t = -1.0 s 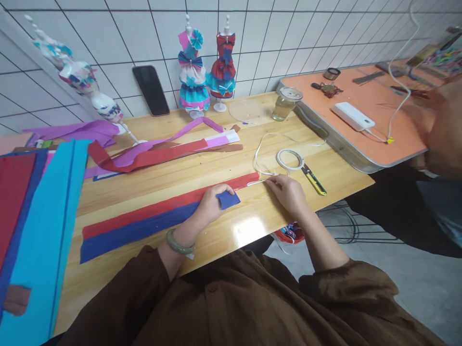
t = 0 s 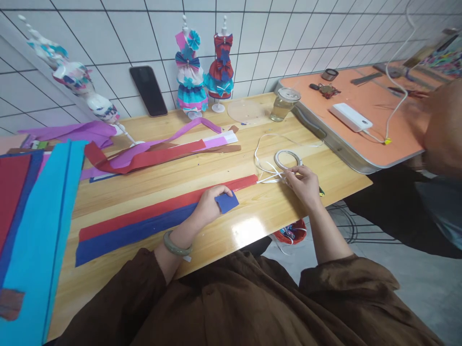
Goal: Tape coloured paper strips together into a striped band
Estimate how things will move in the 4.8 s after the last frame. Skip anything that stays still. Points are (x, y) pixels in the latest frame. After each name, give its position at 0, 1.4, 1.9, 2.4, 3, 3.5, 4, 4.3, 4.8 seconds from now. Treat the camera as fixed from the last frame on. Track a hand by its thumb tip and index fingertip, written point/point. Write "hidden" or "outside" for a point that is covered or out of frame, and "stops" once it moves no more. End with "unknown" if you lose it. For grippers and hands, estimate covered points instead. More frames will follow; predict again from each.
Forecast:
dark blue paper strip: (159, 224) (165, 221) (164, 222) (162, 222) (162, 221) (163, 221) (171, 221) stops
left hand: (230, 203)/(232, 198) (236, 201)/(234, 176) (235, 199)/(232, 173) (236, 200)/(238, 188) (240, 204)/(243, 195) (241, 205)/(243, 196) (238, 215)/(240, 204) (219, 234)/(211, 207) (178, 245)/(165, 220)
right hand: (286, 172)/(286, 174) (239, 202)/(248, 176) (254, 194)/(248, 192) (255, 189)/(254, 189) (259, 186)/(260, 191) (265, 183)/(266, 182) (253, 201)/(248, 187) (245, 204)/(244, 189) (220, 219)/(217, 197)

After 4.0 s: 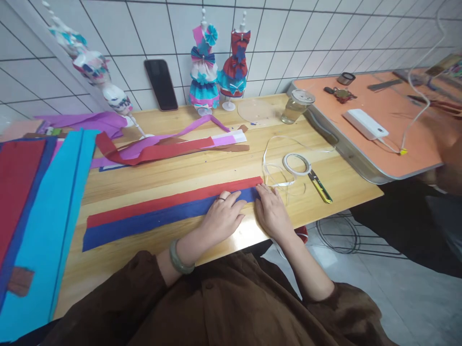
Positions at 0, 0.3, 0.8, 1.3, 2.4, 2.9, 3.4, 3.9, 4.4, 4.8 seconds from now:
yellow and black thread snips: (320, 186) (320, 186) (320, 186) (320, 186) (320, 186) (316, 181) (323, 185) (328, 184) (320, 183) (325, 194)
left hand: (244, 215)/(246, 204) (223, 232)/(216, 204) (182, 239)/(171, 213) (117, 246)/(100, 228) (108, 235)/(95, 215) (193, 212)/(189, 194) (221, 221)/(219, 201) (218, 223)/(216, 201) (179, 224)/(173, 204) (161, 230)/(152, 208)
right hand: (258, 202)/(254, 187) (251, 205)/(250, 189) (225, 217)/(223, 195) (232, 213)/(232, 192) (289, 194)/(284, 187) (319, 186)/(317, 180) (329, 192)/(327, 183) (336, 191)/(332, 184) (326, 191)/(324, 186) (273, 199)/(269, 186)

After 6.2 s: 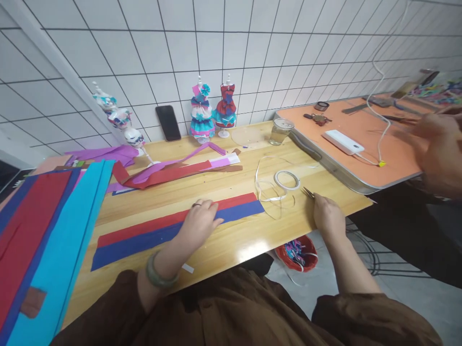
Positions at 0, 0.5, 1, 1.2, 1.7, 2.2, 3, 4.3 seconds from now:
yellow and black thread snips: (310, 195) (283, 219) (268, 212) (267, 210) (267, 206) (264, 200) (265, 201) (279, 215)
left hand: (221, 220)/(218, 210) (256, 201)/(259, 202) (260, 199)/(260, 201) (260, 199)/(261, 201) (258, 198)/(262, 199) (255, 201)/(262, 198) (255, 202)/(261, 198) (257, 200)/(263, 194)
right hand: (317, 202)/(314, 195) (288, 221)/(281, 217) (270, 221)/(267, 213) (268, 216)/(265, 211) (269, 208)/(263, 208) (266, 204)/(261, 204) (268, 205)/(265, 201) (286, 216)/(282, 214)

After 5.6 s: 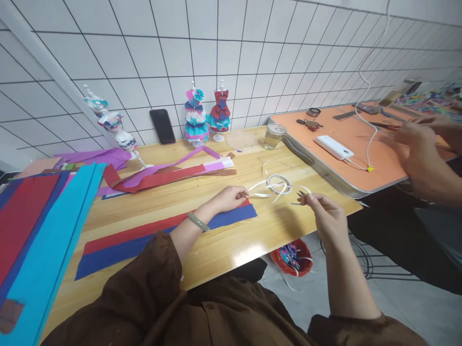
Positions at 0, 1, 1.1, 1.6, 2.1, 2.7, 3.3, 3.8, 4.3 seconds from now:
yellow and black thread snips: (303, 198) (315, 206) (315, 206) (306, 201) (277, 203) (255, 200) (273, 195) (304, 204) (304, 204)
white tape backing strip: (277, 186) (225, 232) stops
left hand: (245, 200)/(250, 198) (252, 195)/(250, 193) (250, 195)/(250, 193) (247, 196)/(250, 192) (246, 196)/(250, 187) (246, 197)/(250, 188) (245, 197)/(250, 187) (246, 198)/(252, 187) (238, 194)/(245, 186)
right hand: (308, 197)/(303, 201) (263, 227)/(254, 236) (286, 208)/(280, 211) (311, 210)/(313, 201) (282, 204)/(275, 204) (256, 197)/(253, 206) (278, 197)/(271, 203) (284, 194)/(288, 186) (261, 196)/(258, 197)

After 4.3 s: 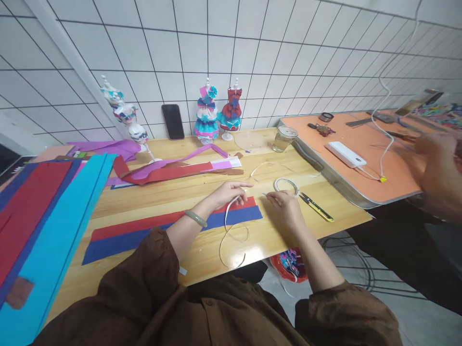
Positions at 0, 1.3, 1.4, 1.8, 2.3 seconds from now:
white tape backing strip: (231, 231) outside hidden hidden hidden
right hand: (269, 198)/(265, 199) (272, 205)/(273, 192) (271, 205)/(273, 193) (273, 204)/(273, 199) (270, 203)/(274, 192)

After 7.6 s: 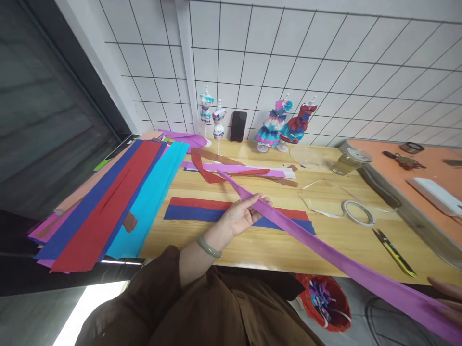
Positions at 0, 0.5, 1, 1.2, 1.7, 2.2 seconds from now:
pink-purple paper strip: (303, 236) (315, 239) (238, 239) (227, 237) (237, 232) (241, 242)
left hand: (258, 198)/(261, 195) (226, 179)/(229, 175) (159, 210)/(158, 209) (150, 217)/(146, 217) (164, 220)/(160, 216) (168, 230)/(167, 224)

